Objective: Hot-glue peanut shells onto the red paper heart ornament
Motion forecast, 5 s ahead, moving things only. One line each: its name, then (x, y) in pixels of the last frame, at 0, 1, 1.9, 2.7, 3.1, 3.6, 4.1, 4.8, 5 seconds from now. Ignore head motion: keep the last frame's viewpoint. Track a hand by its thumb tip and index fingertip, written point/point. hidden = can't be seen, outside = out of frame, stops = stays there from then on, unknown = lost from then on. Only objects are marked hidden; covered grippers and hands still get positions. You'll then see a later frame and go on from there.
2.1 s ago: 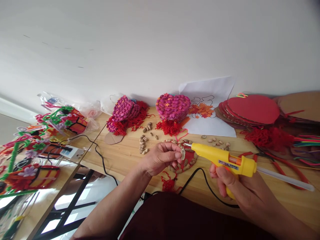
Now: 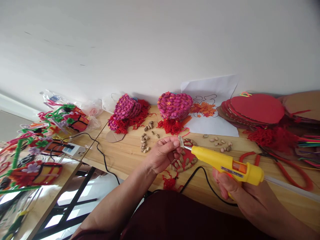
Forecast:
yellow hot glue gun: (231, 167) (225, 148) (224, 147) stops
left hand: (180, 142)/(178, 147) (190, 155)/(192, 155) (192, 155)/(188, 156) (192, 155)/(189, 156) (181, 150)/(191, 148) (188, 161)/(196, 156) (192, 164)/(197, 158) (185, 152)/(193, 149) (190, 155)/(193, 153)
right hand: (218, 176)/(224, 192) (217, 150)/(207, 152) (215, 150)/(203, 147) (213, 150)/(203, 148) (215, 150)/(205, 151) (214, 148)/(203, 147) (214, 149)/(203, 146) (214, 149)/(204, 148) (214, 150)/(204, 149)

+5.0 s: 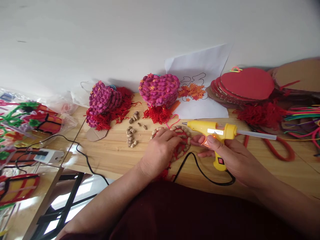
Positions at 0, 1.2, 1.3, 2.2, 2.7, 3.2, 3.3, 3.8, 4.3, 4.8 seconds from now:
yellow hot glue gun: (214, 131) (214, 131) (214, 131) (218, 130) (225, 128) (222, 129) (221, 129) stops
left hand: (181, 143)/(184, 141) (175, 144)/(185, 138) (174, 147)/(185, 140) (176, 148)/(185, 138) (174, 163)/(178, 158) (158, 153)/(167, 151) (163, 153)/(168, 150) (161, 164)/(160, 163) (170, 151)/(172, 153) (171, 149)/(170, 154)
right hand: (205, 136)/(194, 136) (204, 135)/(193, 133) (205, 135)/(194, 134) (207, 134)/(198, 137) (217, 131)/(204, 139) (215, 133)/(202, 141) (214, 134)/(202, 140) stops

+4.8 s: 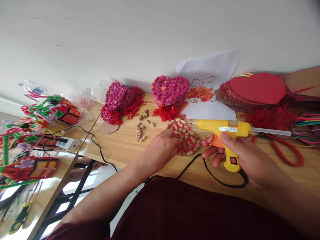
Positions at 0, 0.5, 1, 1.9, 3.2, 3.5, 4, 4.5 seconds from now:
left hand: (178, 145)/(176, 150) (176, 145)/(175, 149) (171, 142)/(173, 142) (176, 148)/(177, 148) (175, 152)/(177, 146) (177, 156)/(180, 155) (187, 139)/(190, 139) (186, 142)/(191, 142)

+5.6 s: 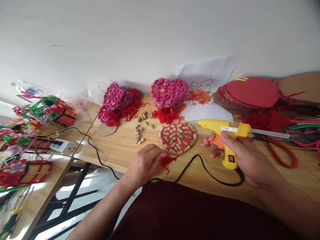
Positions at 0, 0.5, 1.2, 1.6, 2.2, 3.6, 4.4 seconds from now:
left hand: (164, 155)/(168, 155) (168, 149)/(182, 144) (177, 143)/(186, 140) (162, 145)/(170, 139) (160, 150)/(164, 145) (184, 149)/(180, 150) (180, 149)/(181, 151)

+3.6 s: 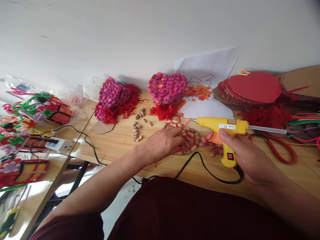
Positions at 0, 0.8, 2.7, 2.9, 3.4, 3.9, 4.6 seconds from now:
left hand: (183, 146)/(179, 147) (179, 147)/(180, 148) (177, 147)/(177, 149) (177, 147)/(175, 150) (175, 147)/(173, 151) (171, 143)/(171, 145) (174, 147)/(173, 150)

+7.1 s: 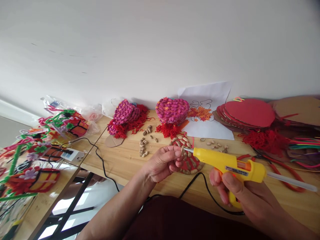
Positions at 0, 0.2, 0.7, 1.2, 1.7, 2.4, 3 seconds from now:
right hand: (223, 173)/(213, 184) (223, 175)/(215, 187) (221, 172)/(225, 197) (219, 173)/(220, 192) (217, 170)/(220, 186) (219, 179)/(217, 194) (218, 180)/(218, 195)

